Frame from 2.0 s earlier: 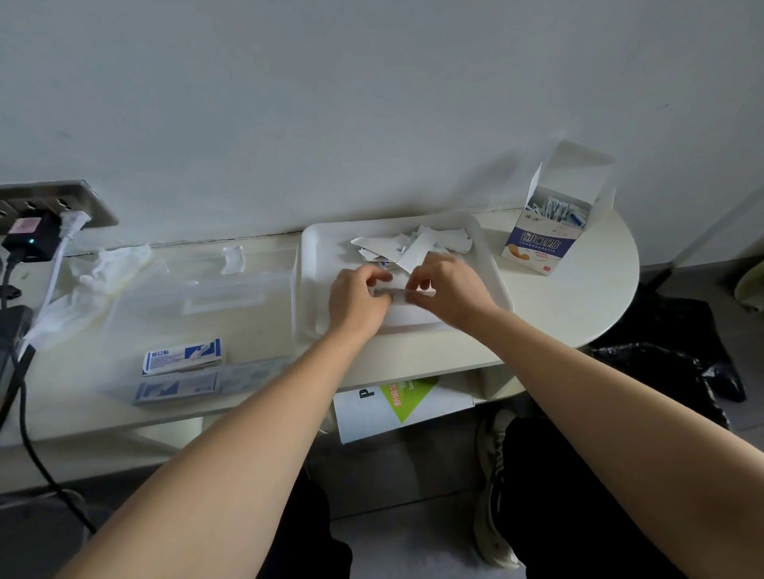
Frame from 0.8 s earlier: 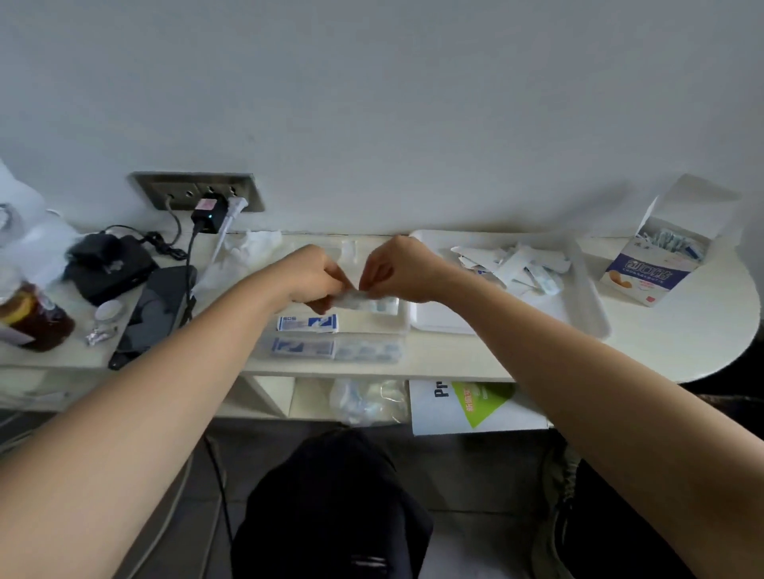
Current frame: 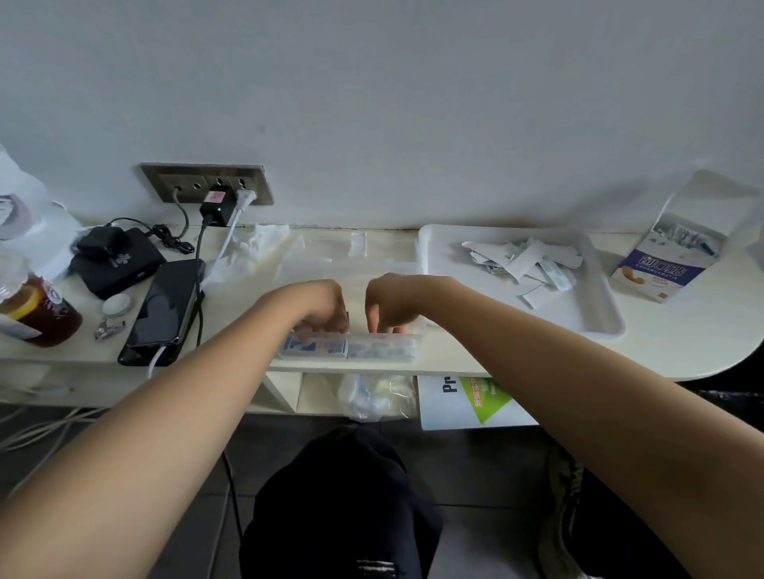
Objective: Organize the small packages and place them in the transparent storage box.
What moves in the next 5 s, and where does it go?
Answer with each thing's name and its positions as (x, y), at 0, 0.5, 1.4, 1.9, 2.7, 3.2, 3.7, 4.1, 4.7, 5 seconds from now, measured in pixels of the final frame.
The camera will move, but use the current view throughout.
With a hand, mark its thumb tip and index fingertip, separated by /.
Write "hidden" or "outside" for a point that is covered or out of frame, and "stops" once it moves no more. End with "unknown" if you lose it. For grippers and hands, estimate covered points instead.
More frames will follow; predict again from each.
stack of blue-and-white bandage packets: (492, 255) (492, 255) (504, 264) (503, 271) (498, 267) (506, 264) (516, 263) (514, 264) (521, 264) (510, 266)
blue-and-white bandage packet: hidden hidden hidden hidden (500, 275) (529, 283) (543, 268) (527, 301) stops
left hand: (340, 330)/(335, 336) (470, 252)/(479, 254) (485, 263)/(493, 257) (484, 269)/(493, 274) (485, 267)/(485, 260) (489, 263)/(495, 257) (505, 276)/(510, 271) (487, 274)/(503, 267) (498, 264)/(516, 254) (491, 247)/(506, 249)
right hand: (383, 326)/(376, 329) (506, 268)/(506, 259) (538, 280)/(534, 269) (522, 252)/(525, 272) (507, 270)/(516, 259) (559, 277)/(561, 284) (573, 269)/(560, 272) (549, 288)/(539, 285) (547, 258)/(538, 253) (552, 259)/(544, 248)

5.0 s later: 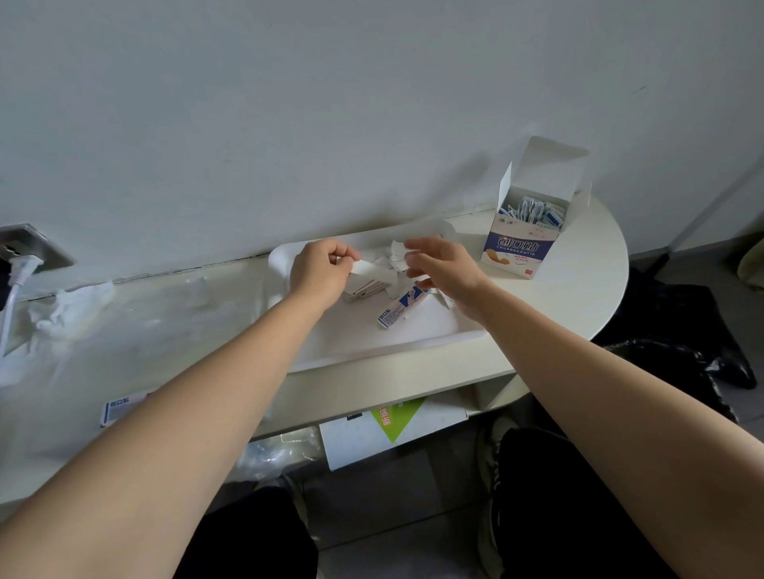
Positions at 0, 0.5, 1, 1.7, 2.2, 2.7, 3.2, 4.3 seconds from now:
stack of blue-and-white bandage packets: (370, 277) (377, 279) (380, 274) (368, 258) (379, 270) (372, 276) (387, 270) (401, 263)
left hand: (345, 261)/(359, 260) (374, 295)/(363, 262) (369, 289)/(354, 270) (366, 284)/(368, 282) (386, 293)/(378, 287) (352, 283)/(352, 289) (345, 276)/(347, 303) (336, 276)/(349, 282)
right hand: (410, 261)/(403, 248) (414, 279)/(399, 272) (417, 280)/(403, 274) (407, 269)/(404, 268) (386, 271)/(389, 281) (380, 273)/(380, 281) (394, 269)/(389, 271) (406, 263)/(404, 262)

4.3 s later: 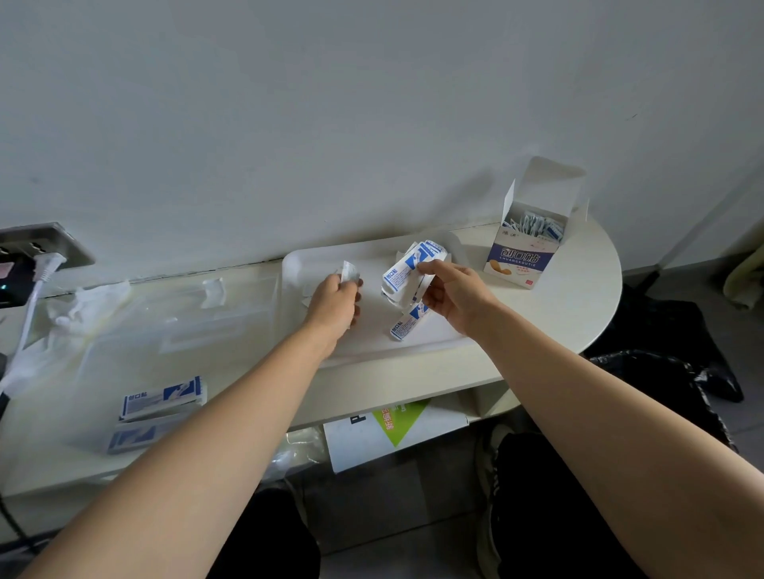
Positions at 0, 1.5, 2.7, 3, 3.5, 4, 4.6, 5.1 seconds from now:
stack of blue-and-white bandage packets: (411, 270) (386, 285) (378, 276) (375, 273) (373, 270) (367, 259) (374, 270) (383, 270)
left hand: (349, 281)/(361, 287) (380, 297)/(385, 297) (385, 295)/(383, 285) (373, 289)/(376, 279) (373, 279)/(378, 276) (369, 271)/(377, 270) (372, 273)/(383, 267) (382, 281)/(383, 281)
right hand: (415, 270)/(413, 269) (392, 292)/(391, 284) (392, 284)/(400, 290) (400, 279)/(412, 285) (402, 279)/(406, 283) (386, 273)/(385, 281) (386, 277)/(393, 265) (393, 273)/(391, 274)

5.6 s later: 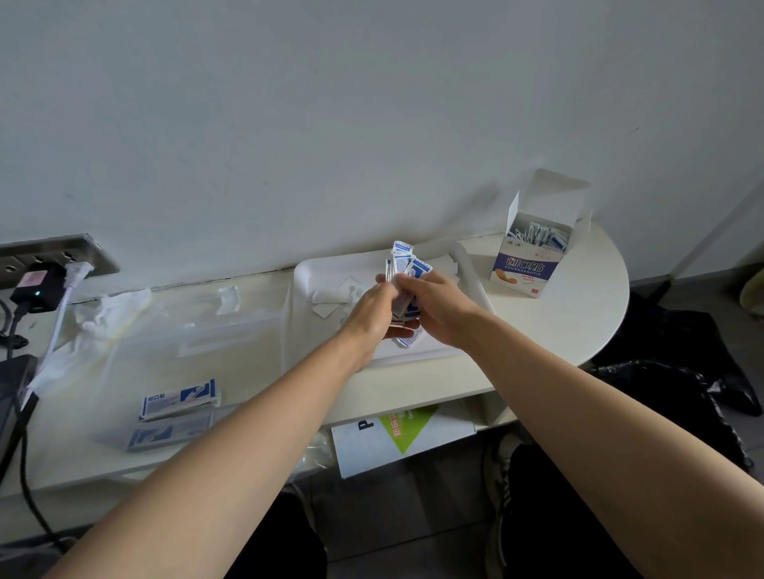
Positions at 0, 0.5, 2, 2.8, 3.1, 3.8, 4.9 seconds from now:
stack of blue-and-white bandage packets: (405, 275) (380, 313) (396, 316) (407, 331) (400, 331) (226, 307) (171, 404)
left hand: (394, 289)/(421, 293) (380, 311)/(372, 287) (379, 315)/(380, 306) (387, 323)/(390, 329) (384, 338)/(393, 332) (214, 306)/(224, 298) (115, 386)/(105, 362)
right hand: (396, 282)/(386, 293) (392, 313)/(393, 316) (407, 323)/(402, 311) (421, 339)/(415, 332) (422, 339)/(416, 334) (265, 294)/(267, 287) (206, 389)/(221, 377)

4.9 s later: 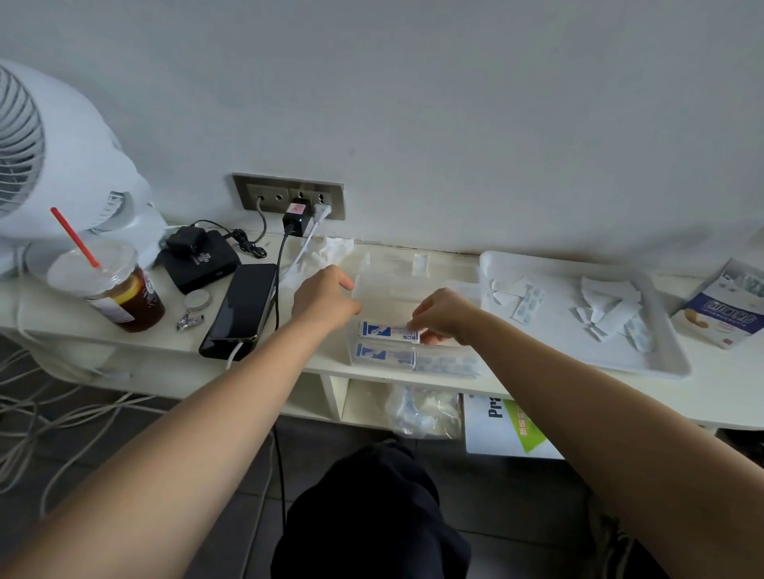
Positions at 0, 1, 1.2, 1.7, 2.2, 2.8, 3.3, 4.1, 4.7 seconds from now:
bunch of pale green-white packets: (528, 304) (528, 304) (528, 304) (531, 297) (564, 313) (548, 320) (550, 319) (553, 317) (566, 319)
left hand: (356, 304)/(350, 285) (449, 257)/(455, 257) (523, 273)/(532, 272) (541, 318)/(516, 306) (556, 331)/(557, 319) (522, 301)/(525, 294) (531, 307)/(513, 290) (558, 292)/(560, 286) (557, 309)/(551, 291)
right hand: (410, 330)/(416, 325) (487, 270)/(473, 272) (570, 288)/(554, 286) (599, 319)/(591, 315) (572, 316)/(572, 303) (566, 319)/(565, 305) (560, 324)/(561, 303) (579, 280)/(569, 298) (577, 317)/(575, 311)

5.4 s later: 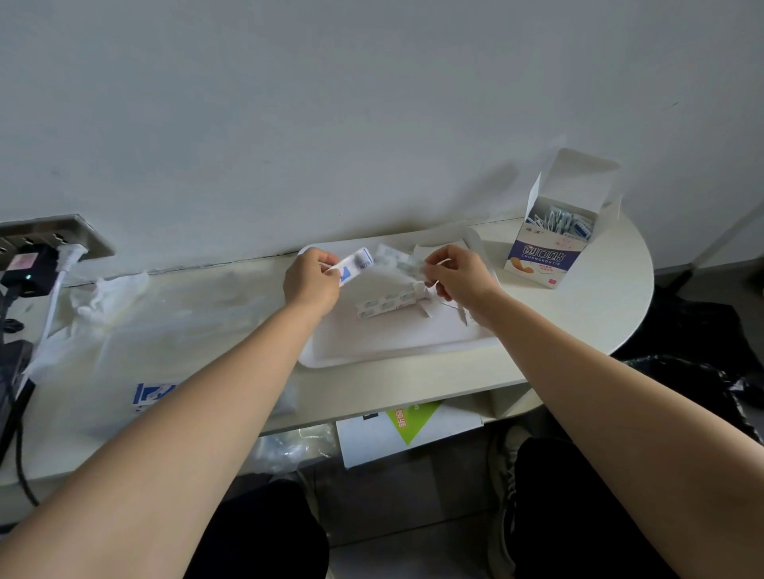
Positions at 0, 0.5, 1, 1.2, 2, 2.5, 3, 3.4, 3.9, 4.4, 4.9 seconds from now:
bunch of pale green-white packets: (392, 302) (388, 305) (389, 306) (384, 298) (391, 277) (402, 303) (392, 279) (392, 284) (392, 283) (379, 281) (366, 286)
pale green-white packet: hidden hidden (475, 287) (475, 287) (445, 288) (408, 295) hidden hidden hidden hidden hidden
pale green-white packet: hidden hidden hidden hidden hidden hidden (444, 276) (448, 280) (398, 286) (379, 288) (366, 285)
thin white packet: hidden hidden hidden hidden hidden hidden hidden hidden hidden (436, 294) (421, 287)
left hand: (332, 272)/(339, 267) (375, 296)/(373, 282) (376, 313)/(370, 295) (370, 300)/(374, 296) (377, 295)/(390, 289) (419, 277)/(417, 302) (391, 293)/(400, 289) (393, 297)/(404, 298) (395, 296)/(403, 294) (375, 310)/(384, 294) (366, 280)/(384, 290)
right hand: (428, 270)/(428, 268) (395, 309)/(397, 286) (397, 310)/(400, 291) (400, 301)/(405, 295) (465, 294)/(460, 282) (422, 291)/(416, 287) (447, 293)/(468, 275) (454, 300)/(463, 277) (420, 298)/(420, 273) (443, 312)/(446, 287) (451, 286)/(448, 281)

